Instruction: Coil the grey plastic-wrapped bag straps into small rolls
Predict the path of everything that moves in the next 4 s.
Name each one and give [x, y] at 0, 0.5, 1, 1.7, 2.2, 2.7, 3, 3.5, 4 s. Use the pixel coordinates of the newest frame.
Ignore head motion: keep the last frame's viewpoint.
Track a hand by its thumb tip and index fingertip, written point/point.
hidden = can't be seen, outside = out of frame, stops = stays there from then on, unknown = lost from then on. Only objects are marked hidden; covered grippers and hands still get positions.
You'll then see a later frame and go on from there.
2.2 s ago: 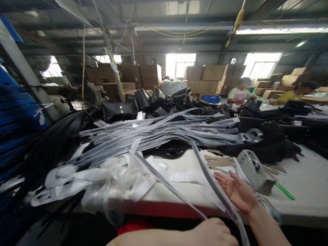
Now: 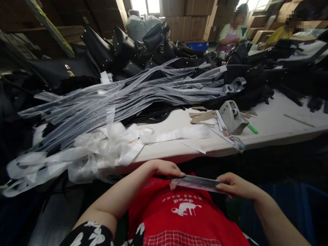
grey plastic-wrapped strap: [200, 183] [207, 154] [208, 162] [200, 167] [222, 165] [224, 163] [205, 169] [216, 163] [200, 151]
left hand: [188, 178]/[182, 188] [190, 151]/[196, 160] [197, 140]/[199, 140] [196, 138]/[204, 145] [217, 157]/[220, 180] [205, 161]/[201, 171] [203, 151]/[207, 172] [212, 164]/[202, 167] [191, 134]/[200, 151]
right hand: [216, 186]/[221, 193] [219, 175]/[209, 159] [221, 181]/[215, 193] [198, 187]/[191, 193] [227, 169]/[223, 154] [233, 172]/[229, 176] [210, 176]/[205, 166] [231, 171]/[223, 177] [217, 171]/[215, 166]

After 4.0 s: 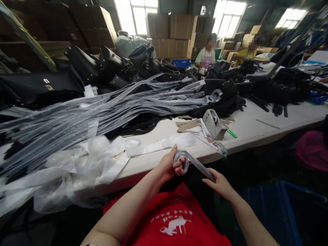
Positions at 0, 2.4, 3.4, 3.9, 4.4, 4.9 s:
grey plastic-wrapped strap: [186, 160] [184, 197] [174, 199] [174, 199] [173, 200] [177, 204]
white paper strip: [181, 157] [181, 157] [175, 172] [176, 193] [180, 185] [178, 187]
left hand: [174, 143]/[184, 160] [185, 180]/[186, 177] [176, 182]/[175, 186] [175, 182]/[179, 185] [174, 183]/[177, 186] [180, 188]/[178, 195]
right hand: [203, 178]/[202, 173] [182, 195]/[183, 191] [191, 168]/[185, 168] [188, 190]/[183, 190] [181, 188]/[176, 178] [179, 179]/[181, 178]

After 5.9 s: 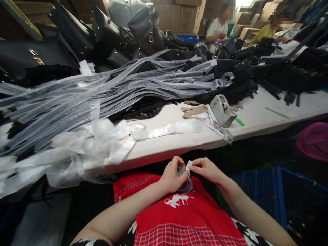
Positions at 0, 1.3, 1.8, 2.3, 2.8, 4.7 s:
grey plastic-wrapped strap: [186, 182] [186, 160] [189, 160] [189, 159] [184, 154] [184, 147]
white paper strip: [188, 167] [187, 158] [190, 160] [190, 158] [187, 153] [186, 144]
left hand: [187, 171]/[183, 167] [190, 160]/[187, 155] [191, 161]/[189, 156] [192, 159]/[189, 154] [188, 156]/[185, 149] [180, 153]/[181, 147]
right hand: [188, 169]/[188, 172] [230, 126]/[229, 120] [233, 112]/[231, 115] unknown

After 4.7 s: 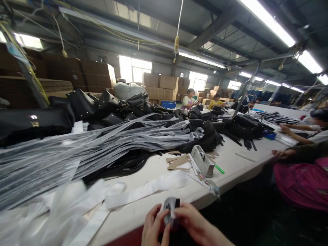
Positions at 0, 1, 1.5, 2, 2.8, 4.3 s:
grey plastic-wrapped strap: [172, 211] [197, 134] stops
grey plastic-wrapped strap: hidden [110, 143] [105, 138] [196, 231] [198, 244] outside
left hand: [166, 223]/[167, 212] [111, 152]/[109, 149] [109, 147]/[105, 147] [185, 231]/[185, 225] [165, 223]/[166, 224] outside

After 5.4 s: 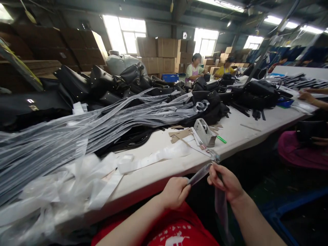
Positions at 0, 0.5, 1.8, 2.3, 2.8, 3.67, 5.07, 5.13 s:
grey plastic-wrapped strap: [204, 172] [175, 194] [192, 185] [190, 183] [195, 175] [177, 162] [184, 188] [183, 192]
left hand: [189, 181]/[187, 189] [167, 161]/[171, 160] [188, 183]/[188, 178] [190, 168]/[197, 181] [187, 175]/[184, 188] [181, 161]/[177, 163] [180, 168]/[180, 165] [184, 174]/[186, 172]
right hand: [210, 166]/[210, 182] [174, 213]/[173, 227] [198, 202]/[194, 220] [189, 188]/[188, 189] [202, 179]/[198, 186] [187, 180]/[184, 191] [185, 188]/[187, 191] [184, 190]/[186, 193]

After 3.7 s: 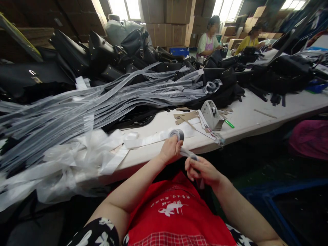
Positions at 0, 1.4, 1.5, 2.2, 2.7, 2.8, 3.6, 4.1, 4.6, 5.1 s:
grey plastic-wrapped strap: [180, 142] [185, 166] [184, 169] [177, 175] [174, 186] [173, 187] [176, 186] stops
brown paper strip: [192, 126] [192, 126] [192, 126] [192, 126] [185, 121] [185, 121] [174, 143] stops
left hand: [185, 141]/[180, 143] [183, 147]/[184, 145] [187, 154]/[188, 152] [180, 160]/[184, 163] [178, 171]/[180, 176] [177, 171]/[180, 176] [180, 172]/[183, 176] stops
right hand: [189, 159]/[186, 168] [186, 166]/[188, 168] [185, 167]/[187, 169] [178, 171]/[177, 168] [190, 125]/[191, 125] [190, 125]/[190, 126] [183, 145]/[183, 145] stops

